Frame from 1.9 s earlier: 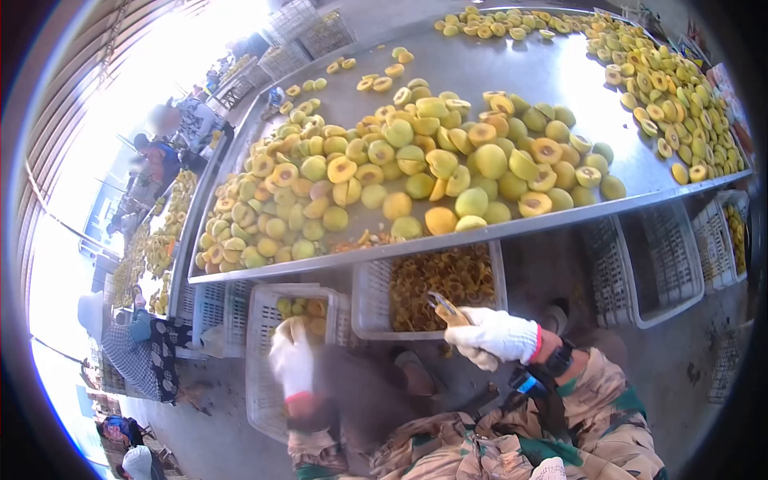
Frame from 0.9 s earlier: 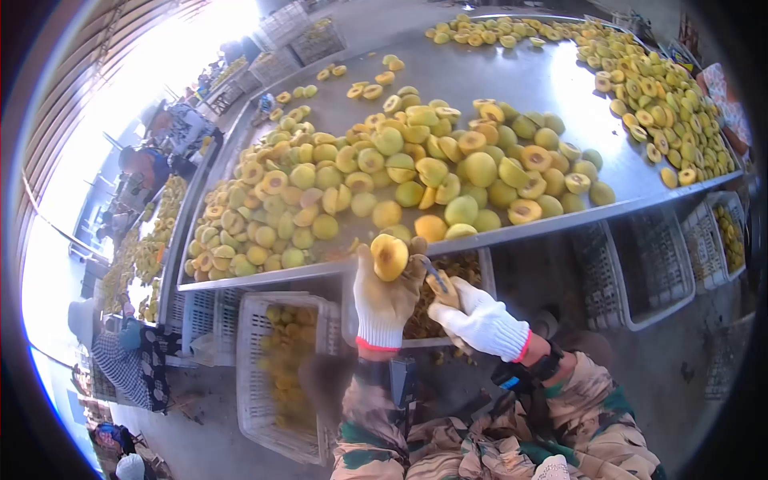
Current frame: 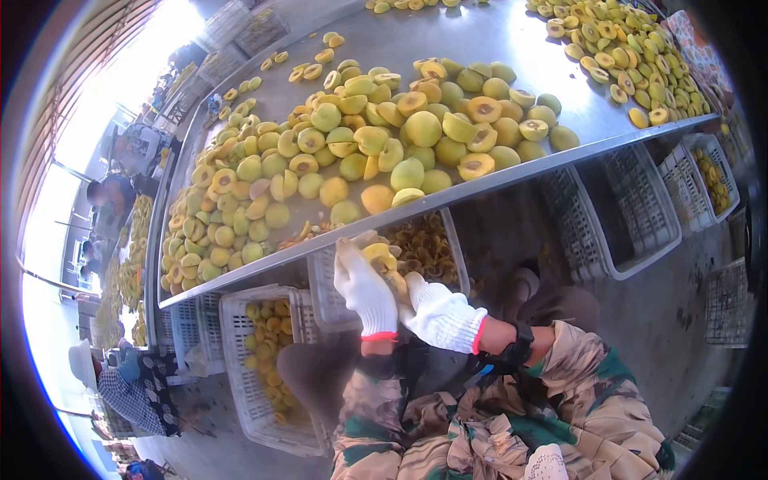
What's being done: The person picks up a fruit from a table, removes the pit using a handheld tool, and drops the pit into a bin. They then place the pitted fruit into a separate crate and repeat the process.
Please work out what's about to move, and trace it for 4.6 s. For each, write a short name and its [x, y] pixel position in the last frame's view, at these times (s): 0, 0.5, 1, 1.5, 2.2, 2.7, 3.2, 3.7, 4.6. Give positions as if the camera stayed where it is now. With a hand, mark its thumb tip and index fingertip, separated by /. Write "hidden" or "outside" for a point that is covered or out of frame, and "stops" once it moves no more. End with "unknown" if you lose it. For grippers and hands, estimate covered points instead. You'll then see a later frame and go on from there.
wooden-handled pitting tool: [397, 283] [399, 287] [443, 248] [407, 259] [392, 267] [392, 267] [392, 273] stops
yellow peach half: [379, 258] [316, 296] hidden hidden hidden hidden hidden hidden hidden
yellow-green peach half: [371, 139] [371, 139] [381, 107] [336, 205] [365, 250] [368, 252] stops
left hand: [340, 240]/[371, 236] [283, 278]/[305, 273] [365, 143]/[383, 124] [301, 194]/[336, 188] [333, 243]/[349, 224] [337, 239]/[358, 225] [338, 244]/[358, 230] stops
right hand: [396, 304]/[410, 290] [403, 315]/[415, 316] [436, 272]/[441, 280] [403, 288]/[405, 286] [381, 291]/[391, 293] [387, 290]/[400, 279] [389, 297]/[399, 285] stops

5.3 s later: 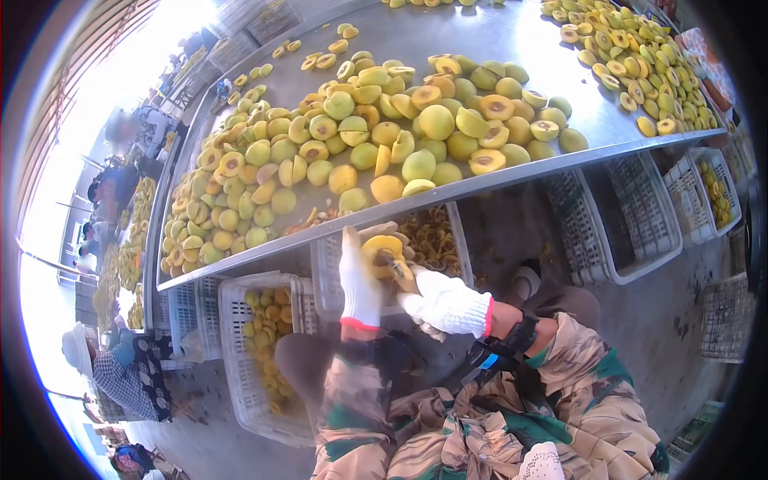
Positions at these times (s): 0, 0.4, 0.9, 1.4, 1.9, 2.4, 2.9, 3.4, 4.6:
wooden-handled pitting tool: [402, 274] [398, 275] [398, 284] [388, 290] [410, 276] [422, 246] [430, 230] [407, 248] [393, 284]
green-skinned peach half: [354, 200] [354, 200] [354, 200] [354, 200] [354, 200] [354, 200] [364, 189] [375, 242] [378, 260]
left hand: [344, 227]/[390, 227] [335, 235]/[378, 232] [343, 230]/[389, 236] [350, 230]/[392, 240] [324, 205]/[304, 195] [329, 187]/[317, 177] [362, 181]/[349, 171] [331, 214]/[362, 209] [342, 232]/[370, 234]
right hand: [401, 299]/[408, 290] [396, 308]/[402, 303] [401, 307]/[406, 292] [391, 319]/[407, 321] [410, 303]/[419, 304] [416, 271]/[424, 275] [423, 255]/[428, 258] [405, 274]/[414, 257] [403, 312]/[411, 310]

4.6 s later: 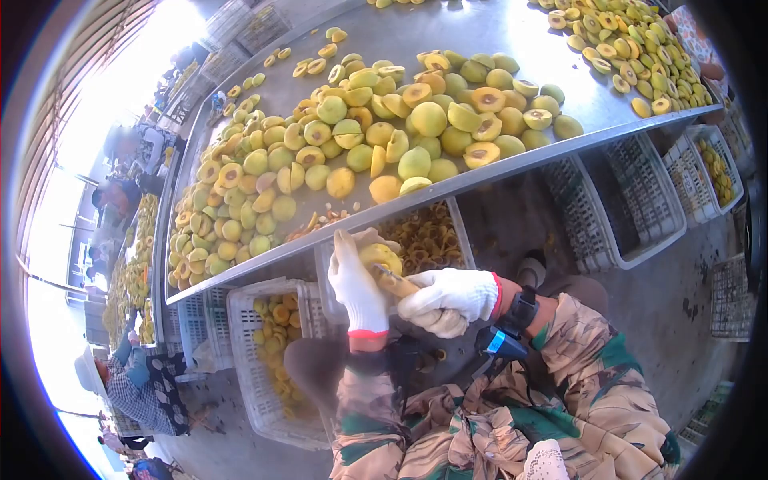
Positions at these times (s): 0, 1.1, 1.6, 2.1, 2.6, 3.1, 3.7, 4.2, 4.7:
wooden-handled pitting tool: [394, 283] [412, 238] [406, 260] [404, 263] [402, 264] [408, 258] [407, 260] [419, 243] [426, 234]
orange-yellow peach half: [341, 182] [339, 198] [374, 249] [381, 248] [382, 249] [380, 247] [384, 250] [397, 246] [397, 243]
left hand: [340, 235]/[369, 235] [332, 206]/[336, 177] [331, 233]/[350, 225] [344, 228]/[371, 222] [341, 237]/[360, 225] [341, 233]/[365, 220] [345, 227]/[372, 222] [350, 236]/[380, 220] [358, 236]/[379, 216]
right hand: [405, 310]/[412, 308] [410, 266]/[412, 265] [403, 287]/[406, 282] [403, 287]/[412, 275] [396, 299]/[399, 298] [405, 285]/[407, 283] [414, 285]/[424, 272] [404, 263]/[408, 260] [408, 253]/[415, 248]

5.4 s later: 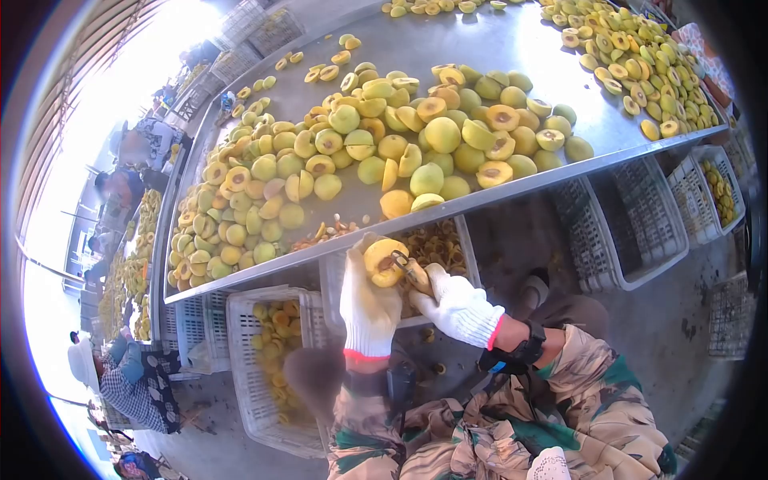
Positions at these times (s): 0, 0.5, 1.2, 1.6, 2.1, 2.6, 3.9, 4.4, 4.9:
wooden-handled pitting tool: [415, 275] [413, 282] [408, 294] [411, 296] [412, 297] [409, 299] [428, 281] stops
orange-yellow peach half: [385, 262] [392, 266] [392, 274] [393, 280] [401, 277] [396, 283] [280, 322] hidden hidden
left hand: [347, 252]/[369, 234] [358, 262]/[373, 244] [356, 252]/[387, 251] [362, 247]/[397, 256] [369, 249]/[402, 253] [362, 241]/[401, 258] [258, 309]/[277, 299] [255, 250]/[240, 239] [307, 192]/[293, 176]
right hand: [414, 295]/[427, 281] [413, 304]/[426, 290] [409, 316]/[417, 305] [414, 320]/[421, 308] [411, 321]/[424, 312] [409, 324]/[420, 325] [428, 304]/[443, 311] [424, 310]/[435, 310] [424, 305]/[436, 307]

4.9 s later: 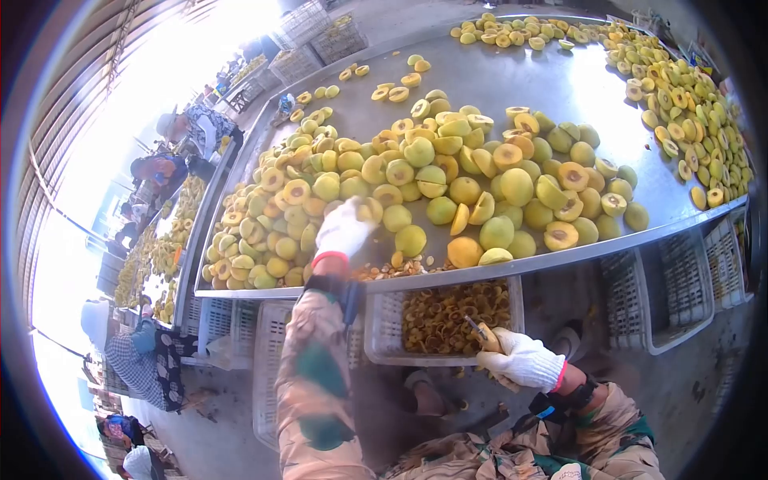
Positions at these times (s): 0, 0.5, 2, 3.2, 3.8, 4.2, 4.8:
wooden-handled pitting tool: [486, 337] [492, 329] [485, 325] [471, 339] [474, 349] [490, 338] [478, 329]
yellow peach half: [367, 211] [368, 243] [457, 312] [450, 316] [428, 321] hidden hidden
green-skinned peach half: [410, 240] [410, 240] [410, 240] [410, 240] [410, 240] [409, 239] [436, 306]
left hand: [373, 223]/[360, 203] [364, 252]/[361, 221] [425, 299]/[451, 284] [420, 301]/[450, 291] [397, 296]/[423, 297] [415, 245]/[390, 227] [412, 300]/[442, 280]
right hand: [480, 358]/[488, 359] [482, 351]/[487, 346] [475, 345]/[488, 337] [466, 359]/[472, 351] [473, 372]/[484, 377] [480, 360]/[490, 365] [467, 355]/[468, 349]

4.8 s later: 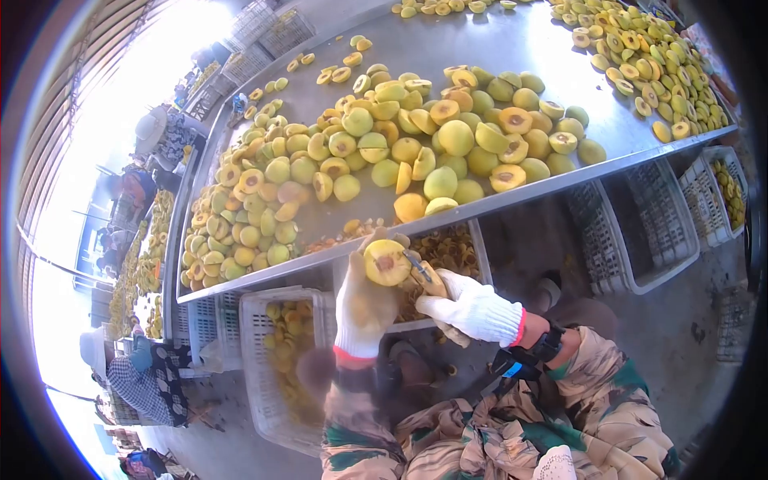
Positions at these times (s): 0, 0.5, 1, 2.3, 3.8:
wooden-handled pitting tool: [427, 277] [428, 280] [430, 291] [427, 293] [421, 302]
green-skinned peach half: [385, 262] [402, 270] [407, 277] [411, 270] [414, 279]
left hand: [352, 254]/[382, 232] [367, 251]/[398, 240] [385, 244]/[414, 255] [377, 257]/[406, 247] [388, 243]/[425, 256]
right hand: [419, 304]/[422, 300] [428, 302]/[439, 287] [434, 309]/[445, 297] [424, 315]/[435, 304] [420, 323]/[432, 309]

